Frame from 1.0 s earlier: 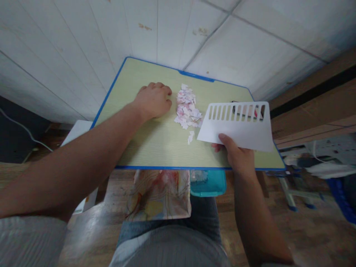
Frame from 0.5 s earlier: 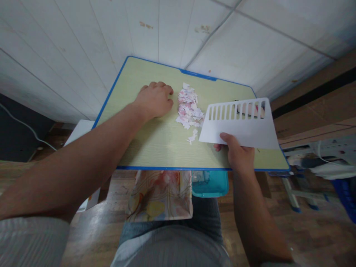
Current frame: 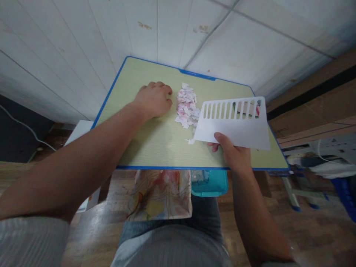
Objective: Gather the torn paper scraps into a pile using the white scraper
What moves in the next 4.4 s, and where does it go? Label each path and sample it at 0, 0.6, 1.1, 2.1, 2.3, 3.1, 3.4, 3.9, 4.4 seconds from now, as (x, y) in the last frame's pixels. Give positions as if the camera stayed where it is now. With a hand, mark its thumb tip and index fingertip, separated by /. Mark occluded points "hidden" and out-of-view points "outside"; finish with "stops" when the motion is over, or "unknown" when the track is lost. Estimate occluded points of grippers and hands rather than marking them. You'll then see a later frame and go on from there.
white slotted plastic scraper: (233, 124) (238, 125) (229, 133) (238, 120) (234, 121) (235, 126) (232, 131) (232, 129) (228, 122)
right hand: (215, 133)/(215, 148) (219, 137)/(224, 146) (221, 144)/(225, 146) (216, 128)/(217, 139) (216, 130)/(217, 140) (221, 139)/(227, 144) (224, 143)/(229, 147) (219, 140)/(223, 144) (211, 134)/(215, 149)

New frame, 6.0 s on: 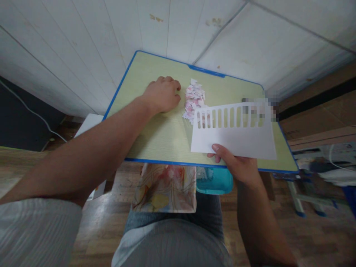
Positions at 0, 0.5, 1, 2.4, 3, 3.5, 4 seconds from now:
white slotted plastic scraper: (234, 132) (232, 134) (239, 134) (246, 115) (247, 115) (249, 117) (248, 110)
right hand: (211, 144)/(219, 160) (210, 146)/(217, 162) (217, 145)/(220, 159) (225, 123)/(224, 134) (228, 120)/(223, 133) (231, 126)/(230, 136) (229, 116)/(226, 123)

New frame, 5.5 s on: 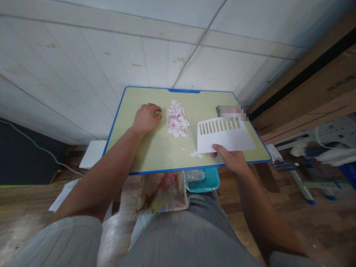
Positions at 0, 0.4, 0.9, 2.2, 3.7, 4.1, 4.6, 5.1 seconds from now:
white slotted plastic scraper: (225, 135) (225, 140) (224, 143) (226, 142) (204, 128) (207, 124) (208, 128) (211, 127)
right hand: (213, 146)/(216, 157) (214, 150)/(218, 159) (213, 154)/(218, 162) (214, 152)/(221, 161) (193, 137)/(197, 151) (192, 132)/(195, 144) (196, 137)/(201, 151) (197, 134)/(199, 148)

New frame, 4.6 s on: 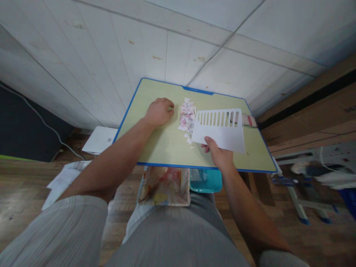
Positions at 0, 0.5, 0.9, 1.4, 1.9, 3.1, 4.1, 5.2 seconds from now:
white slotted plastic scraper: (219, 130) (222, 129) (222, 130) (224, 129) (222, 130) (221, 131) (229, 140) (221, 133)
left hand: (171, 111)/(174, 108) (171, 111)/(174, 108) (171, 111)/(174, 108) (171, 111)/(173, 108) (171, 111)/(174, 109) (171, 111)/(173, 108) (169, 107)/(167, 103) (164, 112)/(164, 108)
right hand: (206, 137)/(208, 151) (207, 134)/(207, 149) (208, 134)/(209, 151) (206, 134)/(207, 150) (208, 134)/(208, 150) (207, 137)/(207, 149) (221, 148)/(223, 147) (209, 143)/(210, 147)

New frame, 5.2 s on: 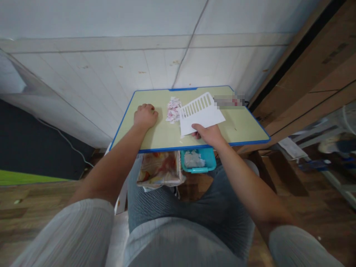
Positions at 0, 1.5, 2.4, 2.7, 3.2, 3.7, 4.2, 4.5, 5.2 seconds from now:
white slotted plastic scraper: (200, 115) (209, 98) (207, 114) (214, 122) (213, 120) (213, 123) (204, 119) (205, 121) (207, 122)
left hand: (155, 112)/(155, 111) (158, 104)/(159, 98) (160, 105)/(163, 100) (161, 106)/(164, 101) (162, 105)/(164, 103) stops
right hand: (191, 126)/(194, 129) (196, 111)/(201, 117) (196, 127)/(204, 135) (204, 133)/(211, 141) (201, 132)/(211, 140) (204, 132)/(212, 141) (192, 131)/(199, 139) (194, 134)/(201, 140) (198, 135)/(205, 141)

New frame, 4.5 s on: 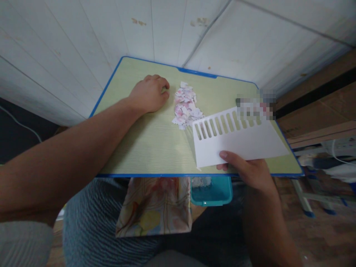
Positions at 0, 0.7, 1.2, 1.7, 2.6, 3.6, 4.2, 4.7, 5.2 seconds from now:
white slotted plastic scraper: (238, 137) (238, 139) (233, 140) (238, 145) (227, 109) (217, 95) (222, 88) (219, 90) (225, 87)
right hand: (217, 153)/(225, 164) (221, 153)/(230, 165) (219, 153)/(227, 161) (218, 156)/(217, 171) (205, 121)/(209, 140) (195, 112)/(202, 125) (198, 112)/(206, 124) (198, 114)/(206, 126) (202, 114)/(211, 124)

